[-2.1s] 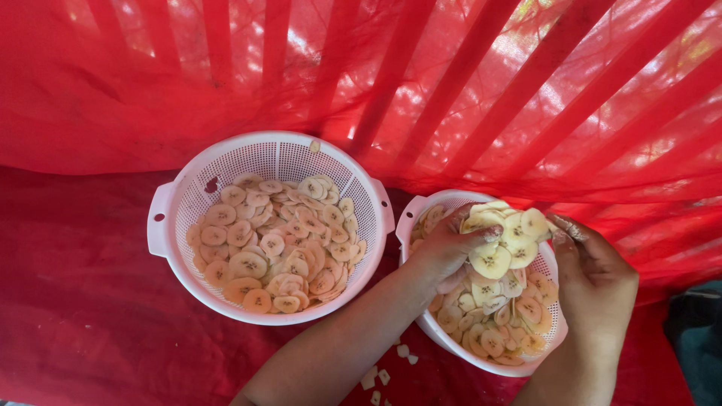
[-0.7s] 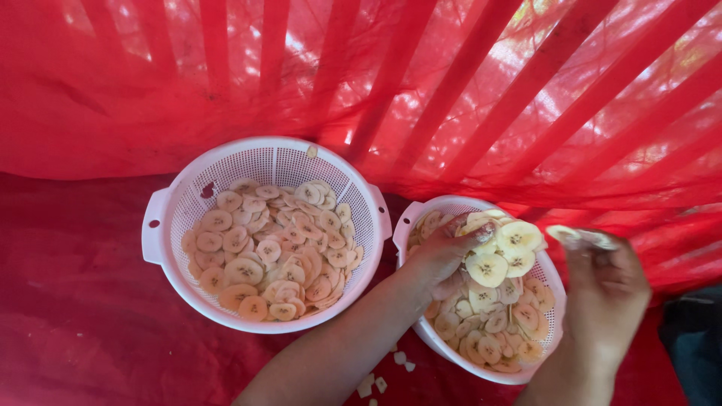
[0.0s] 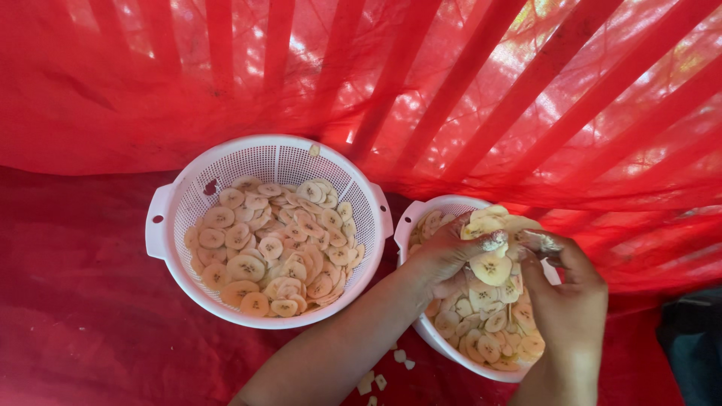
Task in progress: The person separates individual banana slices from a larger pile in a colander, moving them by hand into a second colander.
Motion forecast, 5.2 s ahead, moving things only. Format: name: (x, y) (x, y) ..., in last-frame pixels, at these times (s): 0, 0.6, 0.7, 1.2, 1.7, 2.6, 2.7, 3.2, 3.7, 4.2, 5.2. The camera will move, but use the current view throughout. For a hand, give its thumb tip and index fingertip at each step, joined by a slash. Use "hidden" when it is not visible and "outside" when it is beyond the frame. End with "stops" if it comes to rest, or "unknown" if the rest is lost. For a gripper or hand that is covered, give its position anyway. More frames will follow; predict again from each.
handful of banana slices: (496, 241) (501, 239) (501, 241) (496, 237) (498, 238) (497, 239) (500, 240) (499, 231) (495, 225) (490, 213) (490, 211)
left hand: (497, 236)/(502, 218) (472, 209)/(500, 214) (480, 219)/(501, 213) (485, 225)/(504, 213) (477, 214)/(501, 214) (498, 235)/(501, 212) (497, 236)/(500, 213) (490, 232)/(492, 203) (485, 224)/(493, 199) (482, 221)/(481, 191) (493, 224)/(492, 201)
right hand: (521, 253)/(530, 231) (584, 262)/(598, 246) (582, 260)/(596, 246) (503, 247)/(519, 223) (564, 260)/(584, 250) (533, 245)/(535, 225) (544, 244)/(549, 230) (569, 254)/(583, 239) (606, 255)/(608, 245) (509, 251)/(515, 235) (511, 241)/(526, 220)

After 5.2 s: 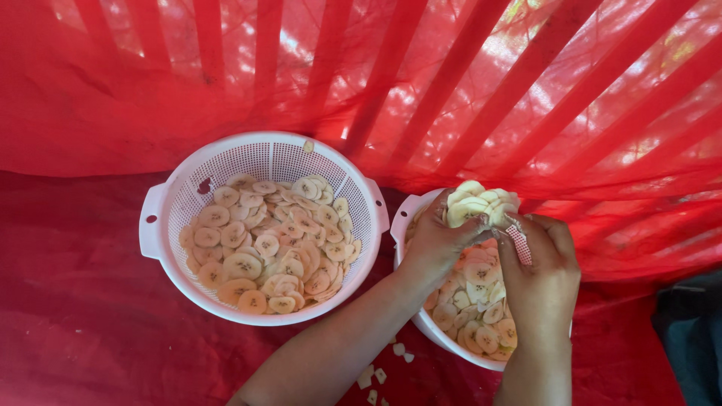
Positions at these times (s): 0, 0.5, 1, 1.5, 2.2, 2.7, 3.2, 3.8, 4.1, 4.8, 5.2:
handful of banana slices: (479, 205) (478, 211) (480, 212) (476, 211) (485, 220) (484, 218) (484, 220) (486, 219) (487, 218) (480, 217) (489, 226)
left hand: (483, 218)/(481, 195) (487, 227)/(483, 199) (482, 221)/(482, 202) (475, 217)/(474, 198) (482, 221)/(488, 207) (484, 219)/(489, 205) (465, 204)/(496, 204) (473, 215)/(501, 204) (473, 215)/(497, 201) (463, 209)/(490, 200) (474, 219)/(502, 212)
right hand: (501, 234)/(514, 213) (514, 233)/(527, 209) (542, 236)/(547, 210) (612, 267)/(604, 246) (546, 247)/(556, 226) (542, 246)/(544, 227) (536, 241)/(546, 226) (495, 242)/(518, 227) (495, 239)/(517, 222) (548, 267)/(557, 250) (503, 249)/(522, 224)

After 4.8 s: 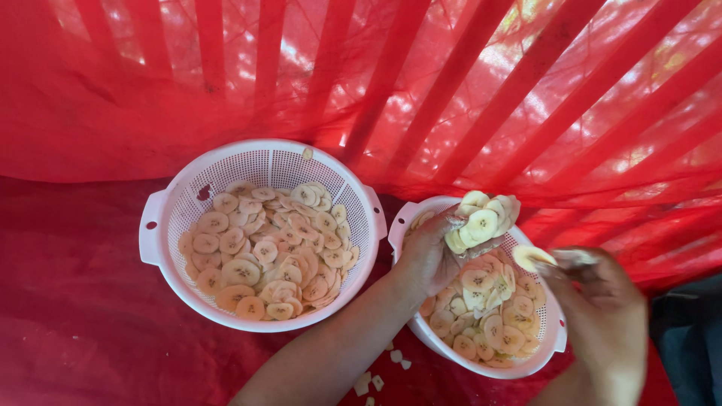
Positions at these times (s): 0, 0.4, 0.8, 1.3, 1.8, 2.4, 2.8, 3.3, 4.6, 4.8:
handful of banana slices: (479, 221) (488, 230) (488, 228) (494, 231) (491, 225) (486, 214) (482, 214) (473, 214) (477, 222) (477, 226)
left hand: (462, 212)/(490, 204) (474, 222)/(501, 216) (470, 218)/(496, 214) (487, 242)/(499, 218) (474, 225)/(493, 213) (477, 223)/(491, 200) (479, 223)/(490, 199) (461, 213)/(479, 201) (472, 216)/(487, 210) (476, 227)/(487, 213)
right hand: (547, 270)/(556, 254) (502, 252)/(521, 228) (504, 258)/(518, 246) (519, 249)/(536, 230) (535, 256)/(551, 242) (485, 247)/(500, 222) (493, 241)/(501, 222) (561, 239)/(567, 229) (502, 246)/(517, 221) (499, 246)/(517, 234)

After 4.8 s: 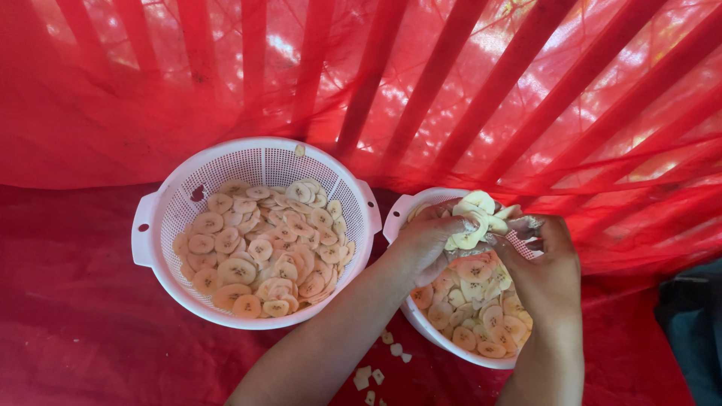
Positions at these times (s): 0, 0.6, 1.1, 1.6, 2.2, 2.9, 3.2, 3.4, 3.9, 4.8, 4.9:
left hand: (473, 219)/(483, 205) (468, 215)/(481, 200) (485, 238)/(492, 216) (485, 238)/(488, 210) (480, 224)/(481, 200) (477, 212)/(485, 203) (459, 196)/(489, 201) (462, 197)/(485, 200) (472, 202)/(489, 209) (472, 207)/(496, 213) (472, 208)/(496, 213)
right hand: (496, 238)/(514, 226) (557, 237)/(573, 227) (508, 240)/(516, 216) (566, 233)/(586, 222) (538, 226)/(541, 215) (536, 233)/(546, 211) (578, 238)/(576, 232) (522, 260)/(532, 237) (517, 233)/(518, 220) (485, 238)/(502, 213) (483, 240)/(499, 214)

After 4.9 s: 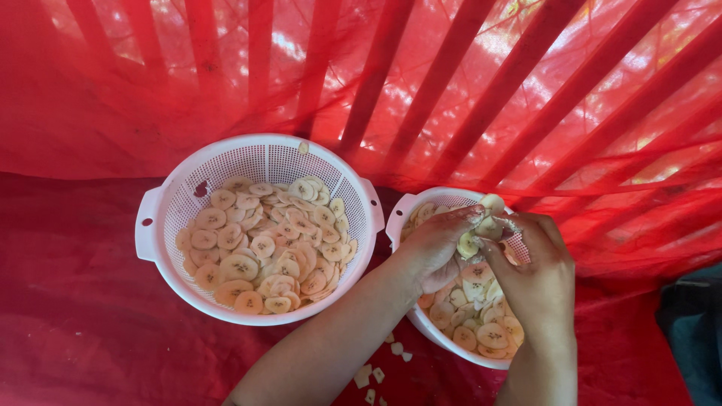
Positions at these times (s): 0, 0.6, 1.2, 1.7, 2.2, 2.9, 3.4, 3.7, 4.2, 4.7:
handful of banana slices: (479, 227) (482, 223) (493, 248) (483, 238) (475, 228) (483, 224) (467, 241) (465, 232) (471, 254) (459, 232)
left hand: (477, 209)/(500, 215) (481, 214)/(495, 216) (501, 261)/(499, 250) (497, 253)/(497, 230) (472, 212)/(477, 187) (480, 225)/(477, 184) (481, 211)/(497, 190) (458, 196)/(483, 181) (485, 234)/(495, 192) (460, 215)/(470, 176)
right hand: (488, 241)/(505, 216) (558, 235)/(563, 228) (566, 236)/(574, 228) (523, 238)/(526, 225) (513, 243)/(522, 218) (538, 235)/(542, 223) (529, 237)/(533, 226) (499, 258)/(507, 231) (489, 248)/(496, 231) (477, 293)/(475, 281)

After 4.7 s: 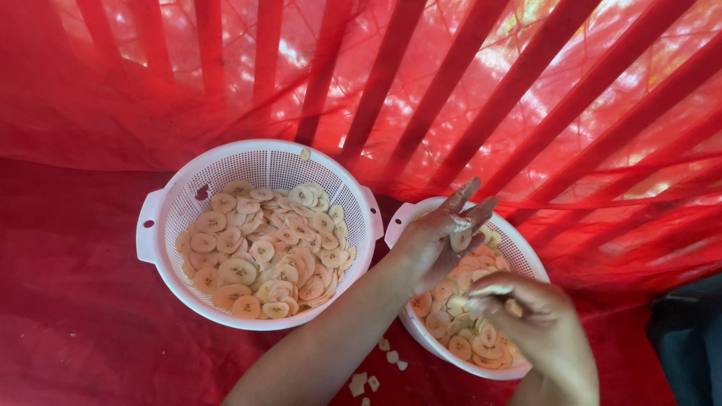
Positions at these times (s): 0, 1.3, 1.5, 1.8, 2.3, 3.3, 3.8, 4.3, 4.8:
handful of banana slices: (460, 238) (479, 254) hidden hidden hidden hidden hidden hidden hidden
handful of banana slices: hidden hidden hidden hidden hidden (293, 283) (300, 224) (420, 243) (489, 218)
left hand: (463, 221)/(473, 183) (470, 209)/(527, 198) (473, 223)/(514, 207) (489, 152)/(488, 120) (293, 273)/(296, 233) (267, 303)/(289, 285) (292, 223)/(300, 211) (405, 238)/(409, 227) (474, 211)/(481, 206)
right hand: (478, 298)/(477, 286) (489, 264)/(494, 243) (495, 273)/(501, 258) (538, 256)/(549, 247) (530, 257)/(536, 239) (512, 270)/(517, 248) (480, 263)/(481, 244) (460, 254)/(458, 227) (573, 262)/(583, 248)

